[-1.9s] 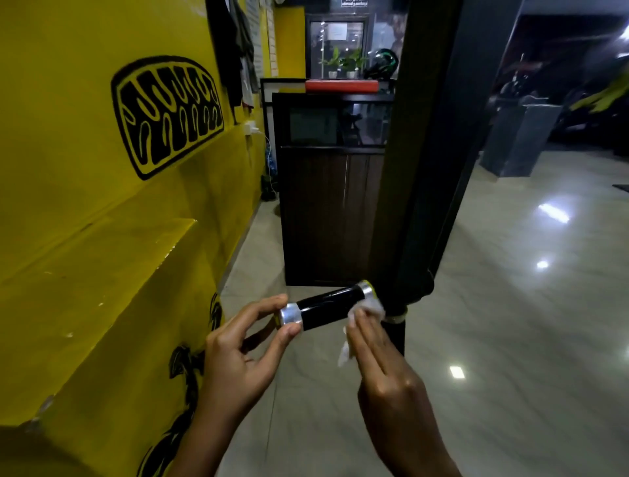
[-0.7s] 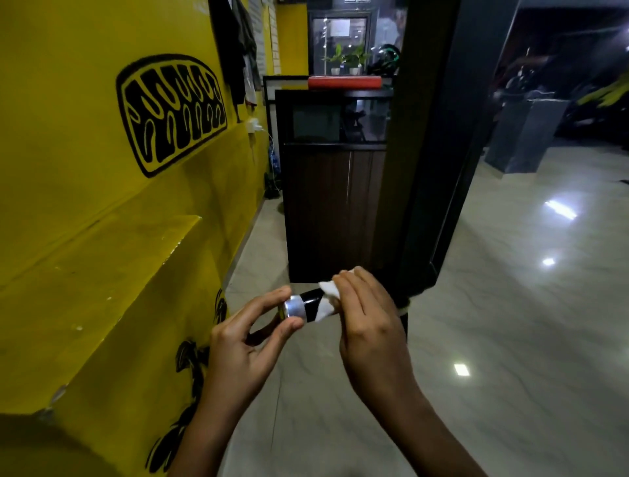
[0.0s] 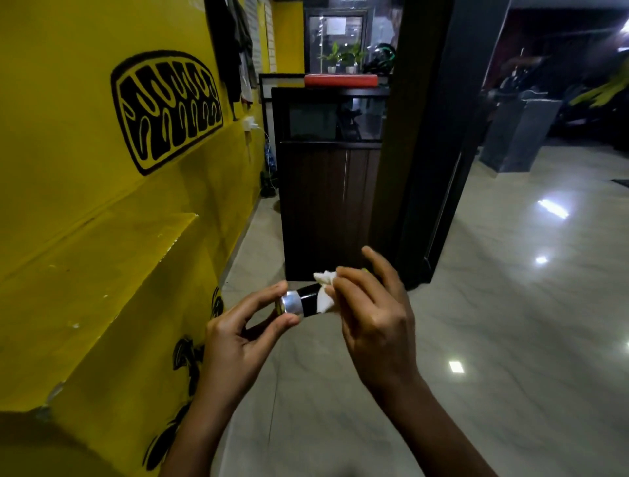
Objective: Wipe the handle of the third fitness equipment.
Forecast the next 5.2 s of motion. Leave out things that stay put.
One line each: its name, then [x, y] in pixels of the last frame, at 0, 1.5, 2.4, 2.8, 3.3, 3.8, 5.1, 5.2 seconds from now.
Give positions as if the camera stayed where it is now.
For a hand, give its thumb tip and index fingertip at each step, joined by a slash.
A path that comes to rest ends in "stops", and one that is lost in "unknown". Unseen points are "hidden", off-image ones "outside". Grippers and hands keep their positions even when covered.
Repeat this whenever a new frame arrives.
white wet wipe: [325, 289] [326, 281] [318, 282] [317, 278] [350, 310] [355, 336] [393, 366] [401, 357]
left hand: [302, 317]/[289, 285] [296, 320]/[284, 282] [299, 323]/[295, 286] [299, 322]/[295, 286] [298, 321]/[293, 286] [300, 320]/[298, 288] [341, 302]/[345, 271] [341, 302]/[345, 271]
right hand: [337, 290]/[338, 275] [322, 322]/[305, 284] [322, 312]/[307, 283] [321, 316]/[309, 277] [364, 337]/[356, 301] [374, 365]/[362, 324] [392, 392]/[394, 359] [407, 380]/[415, 346]

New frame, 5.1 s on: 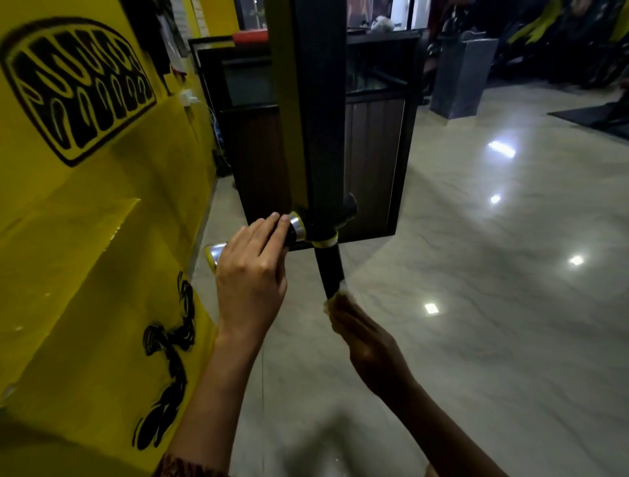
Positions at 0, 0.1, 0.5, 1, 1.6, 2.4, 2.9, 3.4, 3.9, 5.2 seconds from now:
white wet wipe: [337, 296] [341, 285] [339, 288] [342, 293] [333, 251] [325, 271] [339, 245] [344, 281] [346, 309] [341, 313]
left hand: [277, 246]/[276, 216] [277, 246]/[276, 216] [276, 246]/[277, 216] [275, 245]/[276, 216] [275, 245]/[276, 216] [273, 245]/[275, 215] [298, 244]/[279, 215] [299, 243]/[278, 215] [301, 243]/[280, 215] [274, 238]/[252, 224]
right hand: [338, 318]/[338, 290] [348, 304]/[352, 274] [338, 309]/[344, 283] [334, 308]/[345, 269] [325, 285]/[312, 263] [328, 303]/[321, 298] [342, 255]/[351, 225] [350, 284]/[361, 253] [342, 332]/[335, 306] [336, 336]/[328, 320]

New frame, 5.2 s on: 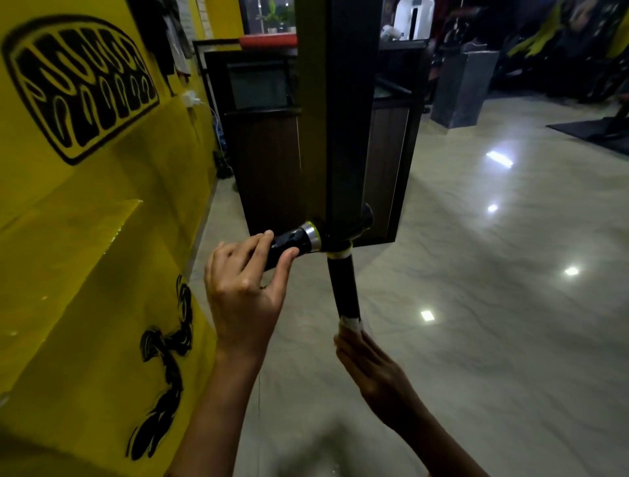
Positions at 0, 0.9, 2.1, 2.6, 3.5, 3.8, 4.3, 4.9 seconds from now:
white wet wipe: [350, 327] [344, 264] [337, 272] [364, 346] [343, 260] [359, 335] [336, 284] [344, 260]
right hand: [345, 350]/[337, 333] [347, 280]/[360, 249] [340, 301]/[327, 279] [368, 358]/[362, 337] [347, 281]/[358, 249] [359, 348]/[372, 316] [333, 311]/[328, 298] [350, 278]/[356, 252]

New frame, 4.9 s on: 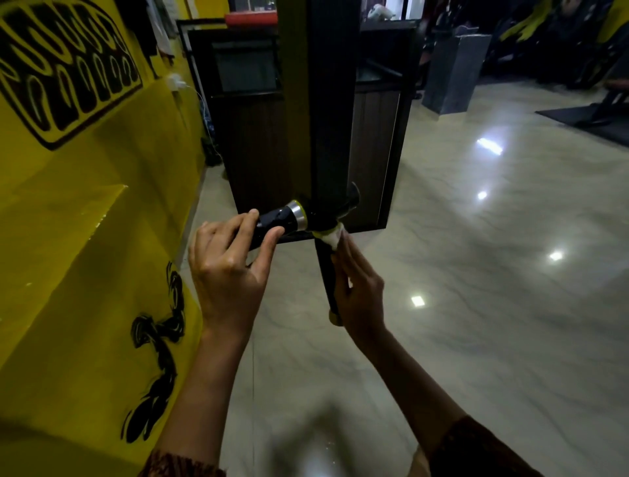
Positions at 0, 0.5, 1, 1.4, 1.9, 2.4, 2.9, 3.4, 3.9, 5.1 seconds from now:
white wet wipe: [332, 238] [312, 293] [264, 225] [257, 215] [239, 217] [262, 234] [291, 210] [277, 232] [277, 207] [294, 249]
left hand: [274, 228]/[250, 212] [257, 236]/[229, 209] [232, 260]/[204, 221] [227, 261]/[204, 222] [226, 264]/[200, 220] [221, 272]/[205, 227] [234, 258]/[222, 223] [231, 263]/[216, 225] [230, 262]/[215, 226] [240, 248]/[226, 223]
right hand: [338, 256]/[344, 231] [326, 303]/[322, 270] [271, 256]/[262, 236] [262, 243]/[242, 213] [248, 241]/[232, 220] [267, 281]/[249, 261] [305, 245]/[281, 211] [295, 275]/[272, 240] [278, 264]/[261, 235] [308, 288]/[292, 247]

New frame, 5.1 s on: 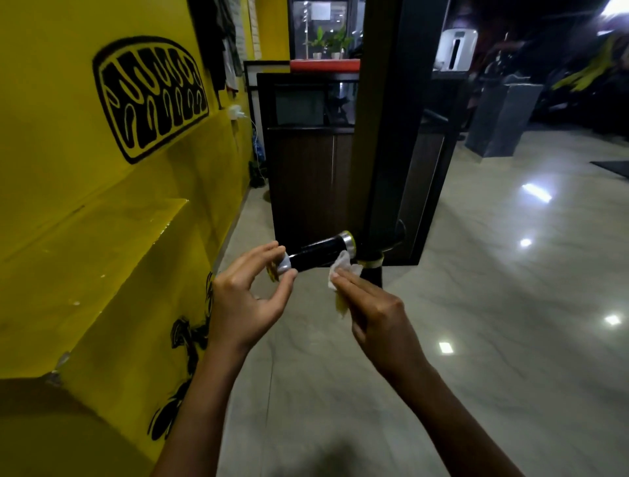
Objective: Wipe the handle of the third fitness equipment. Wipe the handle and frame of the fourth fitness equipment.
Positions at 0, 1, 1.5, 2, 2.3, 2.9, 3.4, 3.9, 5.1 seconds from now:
white wet wipe: [341, 275] outside hidden hidden hidden hidden hidden hidden hidden
left hand: [298, 268]/[288, 245] outside unknown
right hand: [350, 314]/[341, 273] outside unknown

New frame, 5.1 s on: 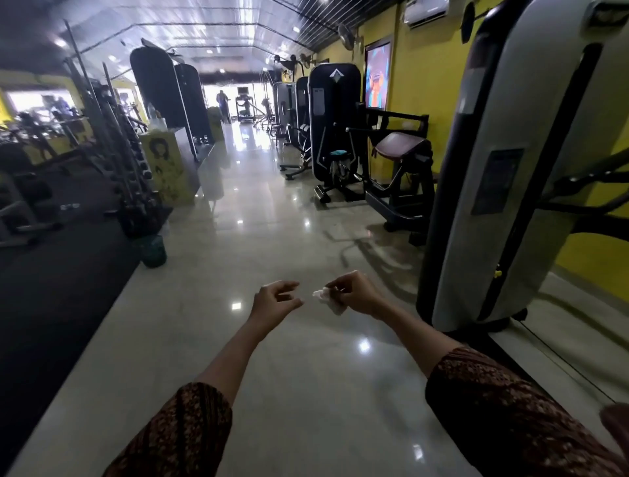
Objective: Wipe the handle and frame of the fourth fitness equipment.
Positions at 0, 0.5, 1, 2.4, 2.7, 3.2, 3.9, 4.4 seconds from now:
white wet wipe: [329, 299] [312, 215] [312, 174] [300, 140] [302, 139] [316, 132] [342, 127] [349, 127]
left hand: [302, 303]/[299, 285] [298, 218]/[296, 210] [298, 173]/[297, 168] [294, 139]/[294, 137] [298, 136]/[298, 134] [313, 132]/[313, 130] [338, 127]/[339, 125] [347, 128]/[347, 128]
right hand: [333, 293]/[328, 288] [318, 210]/[314, 207] [314, 172]/[313, 171] [300, 138]/[300, 138] [304, 136]/[303, 136] [317, 130]/[317, 130] [343, 125]/[343, 125] [348, 128]/[347, 128]

